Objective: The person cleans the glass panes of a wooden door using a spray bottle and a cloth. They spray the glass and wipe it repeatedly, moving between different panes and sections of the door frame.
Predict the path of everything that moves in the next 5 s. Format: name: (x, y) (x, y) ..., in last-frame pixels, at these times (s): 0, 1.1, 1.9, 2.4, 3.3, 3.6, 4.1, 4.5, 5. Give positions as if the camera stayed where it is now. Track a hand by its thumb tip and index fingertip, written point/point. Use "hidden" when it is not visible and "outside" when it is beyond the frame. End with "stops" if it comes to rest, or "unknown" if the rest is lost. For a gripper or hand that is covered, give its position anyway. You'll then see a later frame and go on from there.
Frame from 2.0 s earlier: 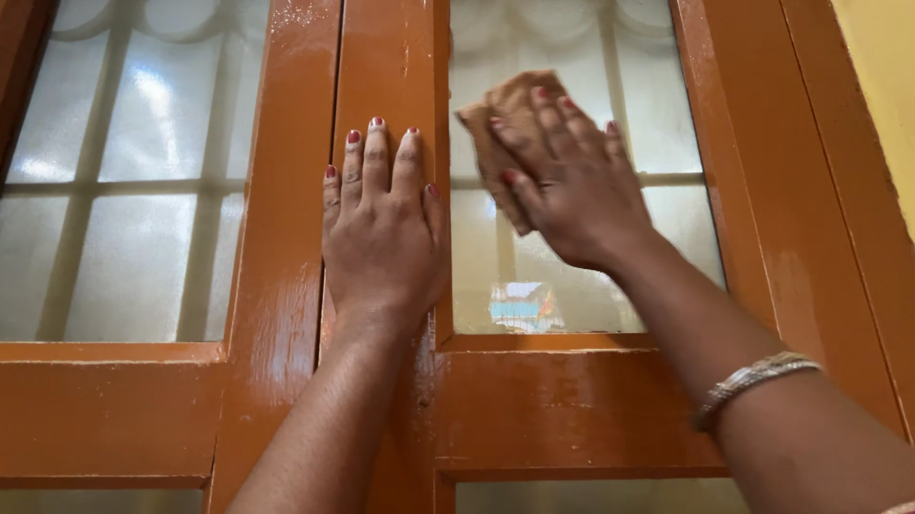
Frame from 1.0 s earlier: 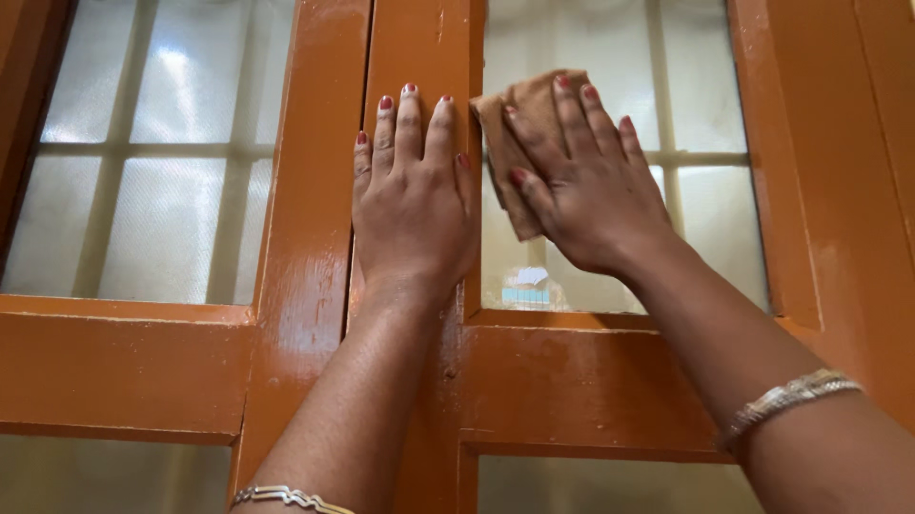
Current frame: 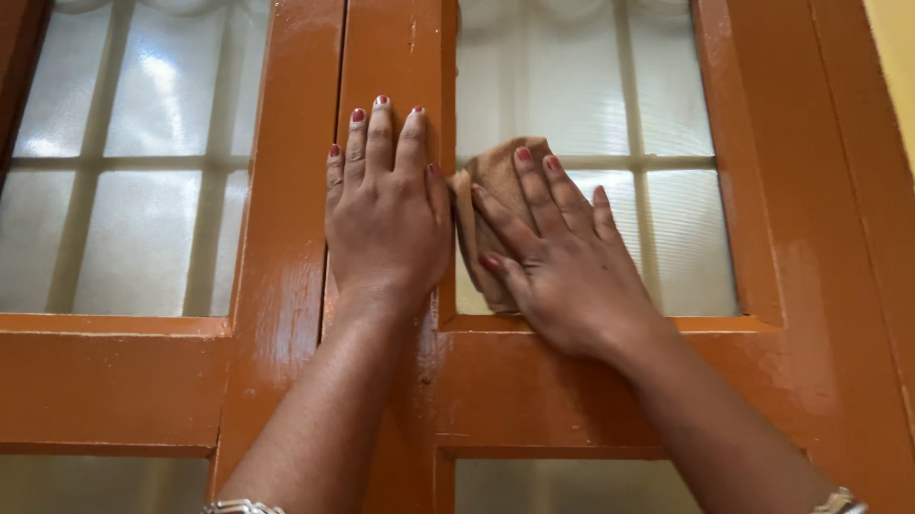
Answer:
brown cloth: (512, 214) (525, 286) (507, 296) (669, 262) (597, 215) (647, 113) (518, 131) (591, 189) (615, 84)
right hand: (490, 255)/(478, 184) (521, 331)/(497, 267) (472, 353)/(475, 296) (656, 294)/(653, 227) (588, 236)/(561, 175) (629, 136)/(629, 64) (514, 159)/(501, 101) (590, 214)/(563, 160) (597, 105)/(596, 45)

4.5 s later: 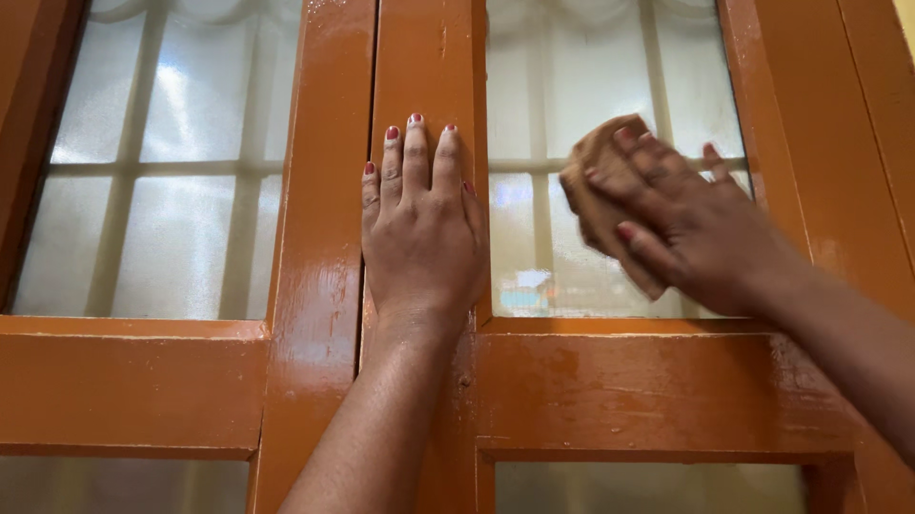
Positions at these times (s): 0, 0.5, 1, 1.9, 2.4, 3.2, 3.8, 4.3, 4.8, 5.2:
brown cloth: (622, 197) (643, 94) (534, 123) (596, 94) (559, 199) (619, 90) (536, 267) (750, 332) (538, 318) (837, 335)
right hand: (622, 222)/(593, 169) (626, 115)/(624, 56) (518, 149)/(501, 93) (583, 109)/(581, 47) (560, 238)/(527, 177) (599, 109)/(599, 48) (552, 273)/(516, 227) (755, 340)/(738, 297) (505, 370)/(512, 298) (812, 359)/(826, 277)

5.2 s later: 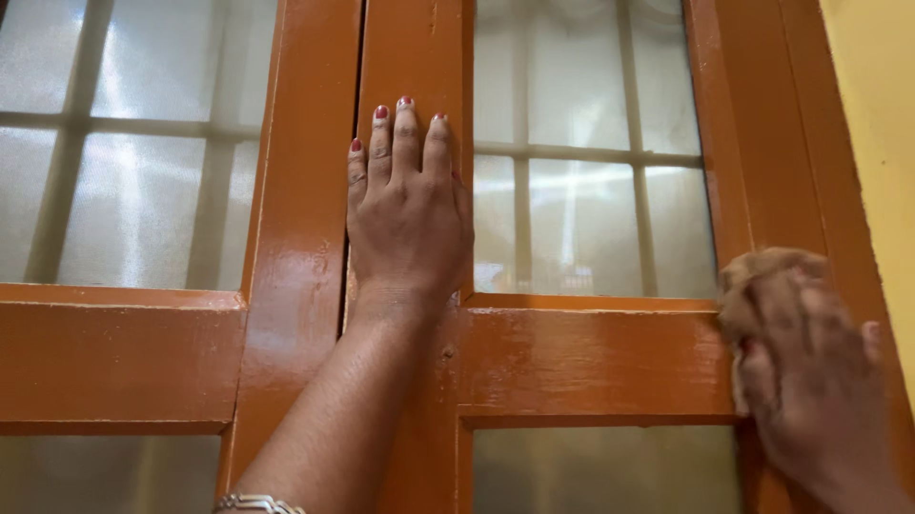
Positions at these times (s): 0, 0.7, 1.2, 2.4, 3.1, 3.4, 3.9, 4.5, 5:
brown cloth: (772, 314) (774, 80) (712, 84) (732, 186) (734, 80) (725, 142) (789, 114) (729, 153) (764, 130)
left hand: (445, 170)/(430, 113) (594, 185)/(569, 108) (597, 181)/(569, 111) (581, 152)/(542, 86) stops
right hand: (751, 335)/(766, 264) (747, 90)/(768, 34) (677, 120)/(685, 67) (711, 231)/(695, 174) (700, 99)/(720, 42) (695, 178)/(692, 123) (753, 129)/(776, 70) (706, 177)/(704, 122) (736, 140)/(744, 105)

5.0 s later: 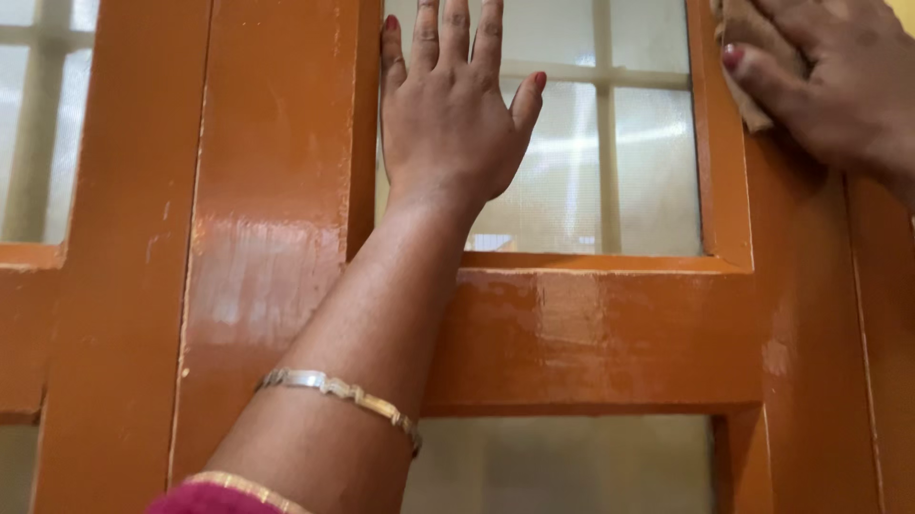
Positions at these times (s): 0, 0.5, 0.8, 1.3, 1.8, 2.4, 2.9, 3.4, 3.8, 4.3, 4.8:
brown cloth: (772, 46) (730, 25) (732, 85) (795, 37) (754, 169) (741, 111) (780, 171) (724, 122) (794, 175) (723, 136) (801, 110)
left hand: (535, 74)/outside (533, 77)/outside (530, 84)/outside (524, 93)/(484, 8) (520, 98)/(481, 12) (517, 102)/(481, 18) (521, 118)/(487, 33) (526, 128)/(492, 41) stops
right hand: (734, 60)/(749, 16) (702, 18)/(711, 37) (689, 132)/(694, 66) (751, 46)/outside (717, 219)/(709, 149) (698, 142)/(708, 63) (748, 210)/(753, 125) (679, 153)/(689, 70) (761, 204)/(771, 122) (676, 179)/(680, 97) (757, 134)/(785, 55)

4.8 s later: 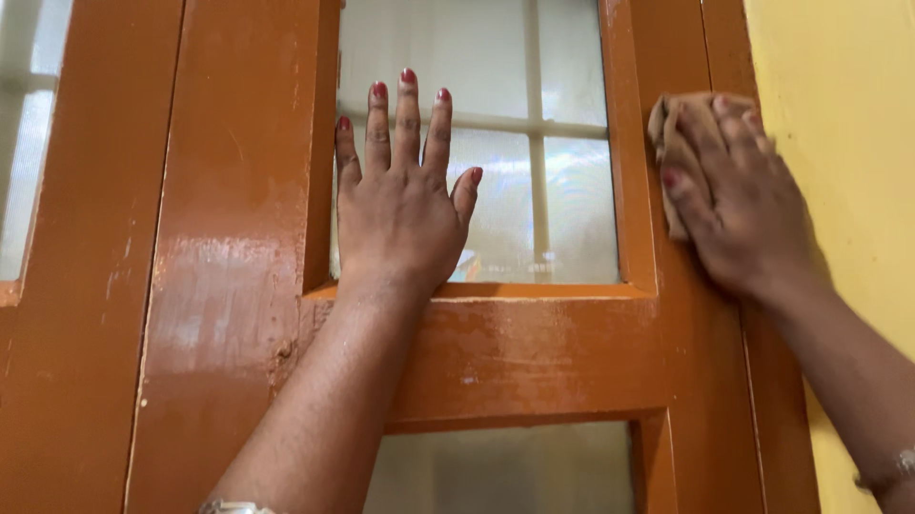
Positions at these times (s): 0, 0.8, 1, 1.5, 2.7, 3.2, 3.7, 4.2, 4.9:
brown cloth: (706, 157) (669, 117) (691, 72) (639, 139) (697, 290) (719, 341) (497, 318) (288, 337) (446, 350)
left hand: (474, 170)/(441, 93) (473, 171)/(442, 93) (475, 169)/(443, 91) (473, 172)/(439, 95) (480, 226)/(441, 142) (413, 284)/(377, 200) (484, 285)/(457, 219) (379, 330)/(325, 238) (530, 362)/(479, 263)
right hand: (672, 176)/(693, 110) (638, 145)/(640, 79) (658, 89)/(678, 23) (611, 176)/(610, 111) (650, 309)/(679, 242) (670, 349)/(704, 279) (536, 304)/(515, 232) (677, 408)/(704, 331) (685, 402)/(710, 332)

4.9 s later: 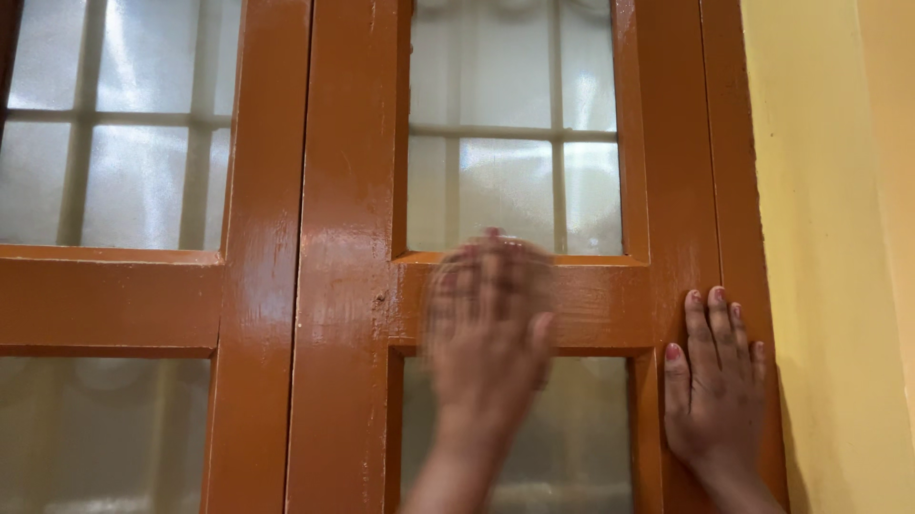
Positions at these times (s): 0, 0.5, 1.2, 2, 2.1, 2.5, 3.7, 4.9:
brown cloth: (489, 303) (556, 310) (480, 317) (487, 256) (586, 272) (540, 334) (443, 304) (590, 279)
left hand: (549, 313)/(512, 243) (626, 318)/(599, 256) (521, 296)/(490, 247) (536, 238)/(499, 189) (626, 257)/(609, 205) (588, 337)/(583, 280) (482, 288)/(466, 231) (641, 268)/(626, 217)
right hand: (673, 350)/(696, 297) (678, 346)/(689, 290) (652, 333)/(663, 275) (664, 341)/(695, 279) (665, 337)/(694, 279) (672, 344)/(695, 286) (670, 347)/(693, 289) (677, 344)/(691, 290)

